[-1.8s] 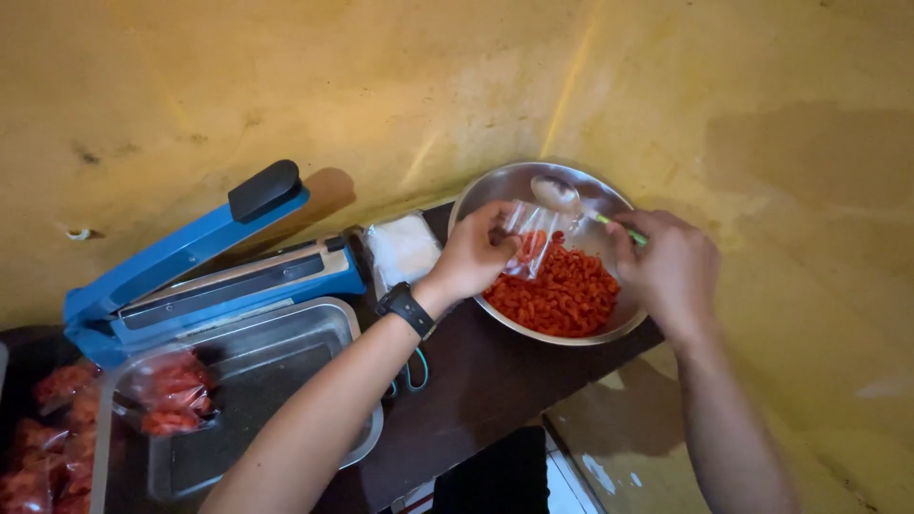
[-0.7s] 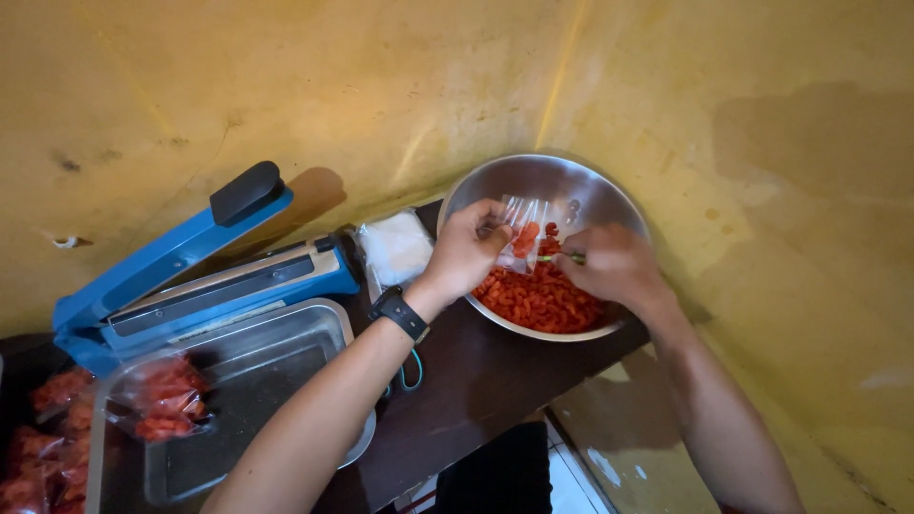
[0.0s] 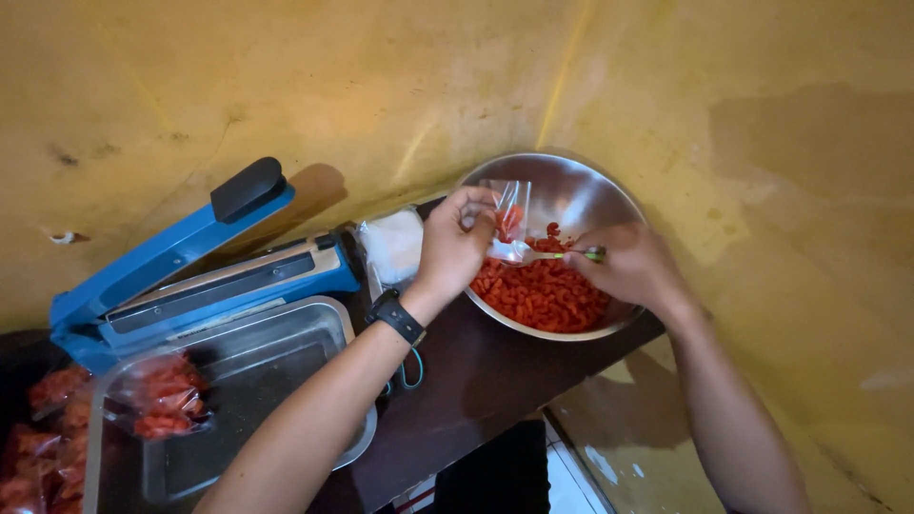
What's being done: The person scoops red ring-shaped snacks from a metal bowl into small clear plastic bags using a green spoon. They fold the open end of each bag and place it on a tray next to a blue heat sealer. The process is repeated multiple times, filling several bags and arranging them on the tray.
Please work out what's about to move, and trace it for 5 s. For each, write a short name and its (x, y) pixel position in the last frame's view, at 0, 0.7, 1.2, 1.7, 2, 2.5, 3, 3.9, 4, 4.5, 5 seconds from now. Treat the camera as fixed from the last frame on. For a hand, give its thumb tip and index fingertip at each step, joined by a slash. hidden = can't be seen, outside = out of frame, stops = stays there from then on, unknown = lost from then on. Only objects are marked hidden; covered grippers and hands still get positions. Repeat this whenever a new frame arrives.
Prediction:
green-handled metal spoon: (566, 254) (563, 261) (557, 265) (576, 258) (586, 255) (614, 218) (601, 225) (595, 224) (595, 224) (582, 227) (579, 228)
small clear plastic bag of red snacks: (506, 218) (504, 225) (502, 226) (501, 225) (502, 228) (523, 254) stops
left hand: (486, 213)/(497, 199) (488, 218)/(499, 203) (485, 218)/(495, 202) (481, 217)/(489, 202) (489, 223)/(493, 198) (511, 242)/(518, 223) (508, 246)/(524, 229) (509, 244)/(515, 221) (510, 244)/(516, 220) (517, 246)/(516, 228) (520, 246)/(516, 247)
right hand: (567, 260)/(568, 251) (558, 264)/(560, 262) (558, 270)/(566, 270) (570, 266)/(572, 254) (585, 262)/(588, 253) (625, 226)/(630, 222) (612, 230)/(615, 225) (604, 231)/(609, 225) (603, 230)/(608, 224) (592, 239)/(600, 236) (588, 238)/(596, 236)

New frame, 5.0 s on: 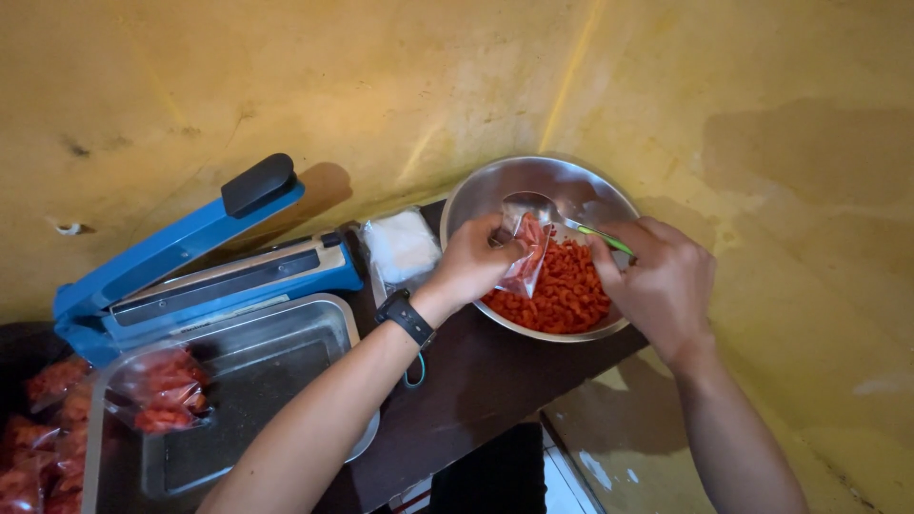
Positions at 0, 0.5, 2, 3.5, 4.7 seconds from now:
green-handled metal spoon: (583, 228) (584, 229) (573, 259) (594, 222) (571, 267)
small clear plastic bag of red snacks: (526, 251) (524, 247) (498, 221) (509, 231) (503, 228)
left hand: (525, 246)/(520, 247) (531, 251)/(528, 250) (513, 232)/(503, 207) (529, 253)/(513, 234) (524, 246)/(510, 223)
right hand: (592, 238)/(600, 237) (595, 241)/(601, 239) (579, 266)/(581, 262) (609, 230)/(610, 221) (569, 271)/(573, 267)

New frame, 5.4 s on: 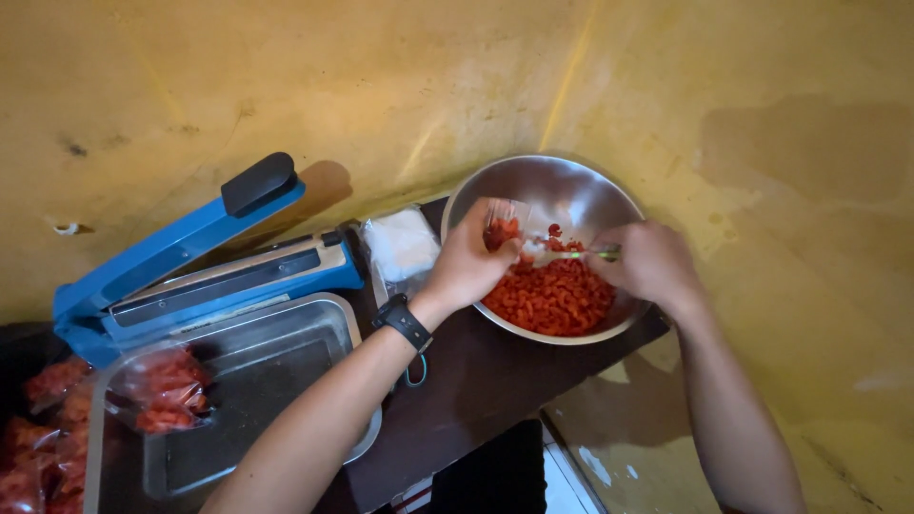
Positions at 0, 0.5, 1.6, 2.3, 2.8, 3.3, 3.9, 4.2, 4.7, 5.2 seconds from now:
green-handled metal spoon: (583, 254) (594, 215) (508, 277) stops
small clear plastic bag of red snacks: (504, 228) (515, 235) (287, 268) (201, 330) (228, 346) (240, 354) (241, 361) (238, 358) (225, 367) (234, 352)
left hand: (523, 241)/(514, 222) (530, 252)/(523, 225) (305, 288)/(286, 248) (208, 330)/(187, 300) (212, 346)/(194, 310) (230, 359)/(200, 314) (235, 364)/(214, 322) (248, 375)/(204, 318) (242, 370)/(193, 324) (244, 359)/(208, 317)
right hand: (592, 258)/(593, 250) (607, 223)/(609, 217) (310, 237)/(316, 225) (208, 312)/(214, 291) (258, 334)/(256, 319) (268, 329)/(265, 321) (252, 350)/(249, 334) (263, 340)/(261, 335) (258, 336)/(249, 335) (265, 335)/(251, 311)

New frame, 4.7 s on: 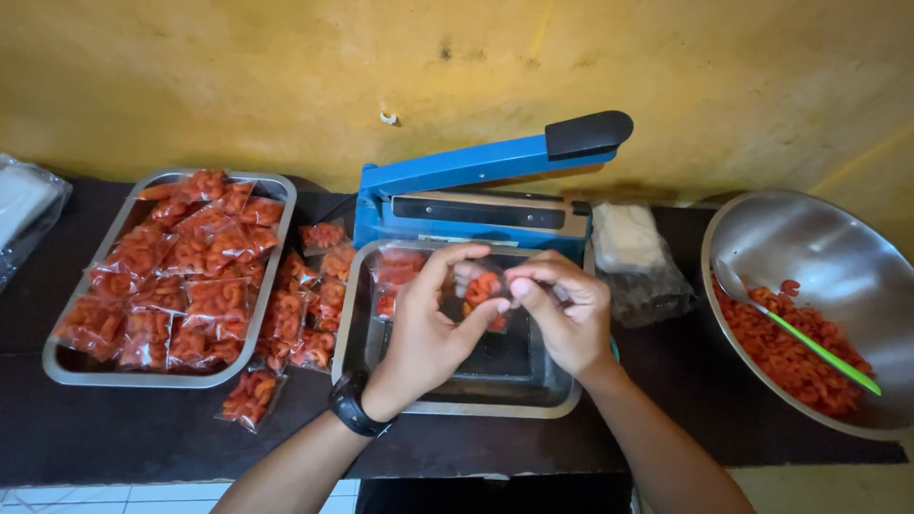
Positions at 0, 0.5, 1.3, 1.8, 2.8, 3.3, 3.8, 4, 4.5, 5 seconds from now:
small clear plastic bag of red snacks: (486, 294) (492, 284) (487, 284) (496, 300) (499, 295) (493, 288) (489, 285) (495, 287) (493, 292) (507, 304)
left hand: (500, 304)/(487, 247) (502, 295)/(487, 244) (491, 288)/(500, 250) (489, 295)/(502, 255) (500, 295)/(477, 239) (511, 306)/(498, 249) (504, 293)/(499, 273) (507, 291)/(508, 282) (504, 296)/(503, 272) (507, 300)/(506, 291)
right hand: (517, 279)/(507, 274) (521, 280)/(512, 253) (506, 295)/(508, 272) (519, 281)/(512, 270) (519, 291)/(516, 276) (527, 283)/(520, 260) (517, 288)/(515, 276) (522, 288)/(519, 278) (517, 291)/(516, 271) (522, 284)/(520, 267)

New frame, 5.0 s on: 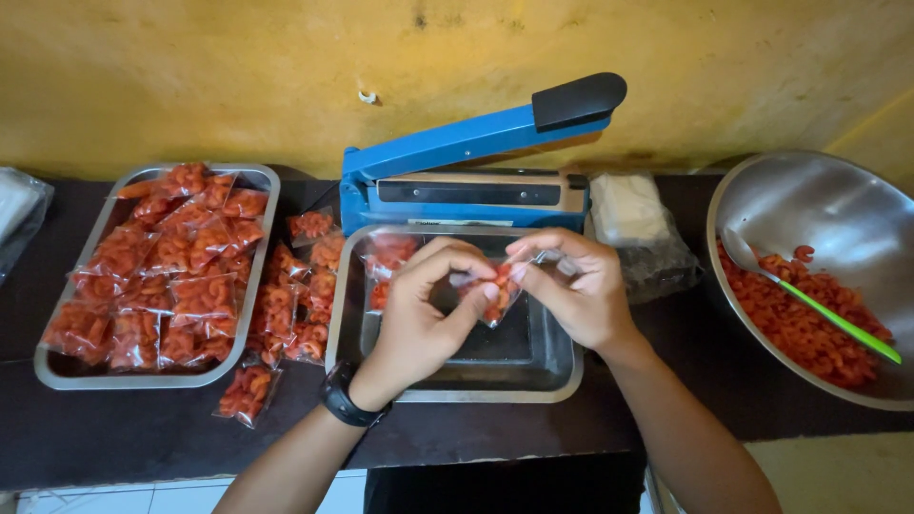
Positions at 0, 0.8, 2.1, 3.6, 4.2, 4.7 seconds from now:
small clear plastic bag of red snacks: (497, 288) (491, 283) (489, 288) (484, 241) (506, 257) (487, 263)
left hand: (496, 285)/(493, 276) (477, 273)/(484, 273) (490, 286)/(489, 251) (470, 226)/(466, 223) (508, 272)/(493, 253) (500, 266)/(498, 258)
right hand: (513, 266)/(510, 248) (513, 267)/(507, 259) (513, 272)/(506, 262) (495, 225)/(498, 221) (530, 238)/(530, 234) (505, 255)/(501, 243)

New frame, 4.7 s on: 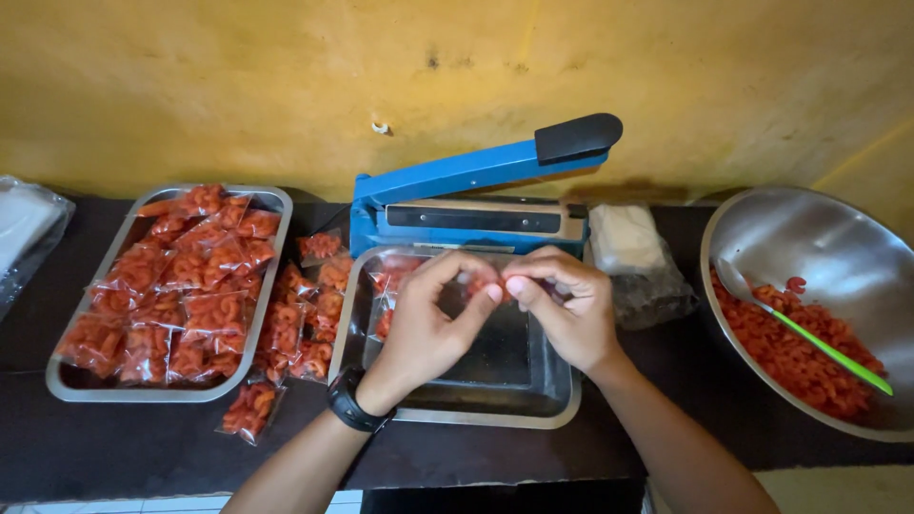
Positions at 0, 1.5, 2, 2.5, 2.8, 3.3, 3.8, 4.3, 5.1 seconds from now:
small clear plastic bag of red snacks: (491, 287) (498, 279) (483, 289) (508, 291) (517, 289) (506, 294) (503, 271) stops
left hand: (504, 291)/(502, 283) (487, 279)/(477, 245) (470, 273)/(468, 261) (512, 309)/(511, 275) (513, 312)/(501, 289) (476, 270)/(484, 289) (497, 282)/(497, 283) (493, 284)/(494, 269) (491, 289)/(489, 279)
right hand: (508, 280)/(504, 269) (511, 293)/(525, 297) (490, 331)/(525, 289) (539, 284)/(531, 284) (548, 273)/(538, 282) (528, 280)/(528, 284) (535, 274)/(531, 253) (525, 274)/(521, 272) (532, 285)/(533, 284)

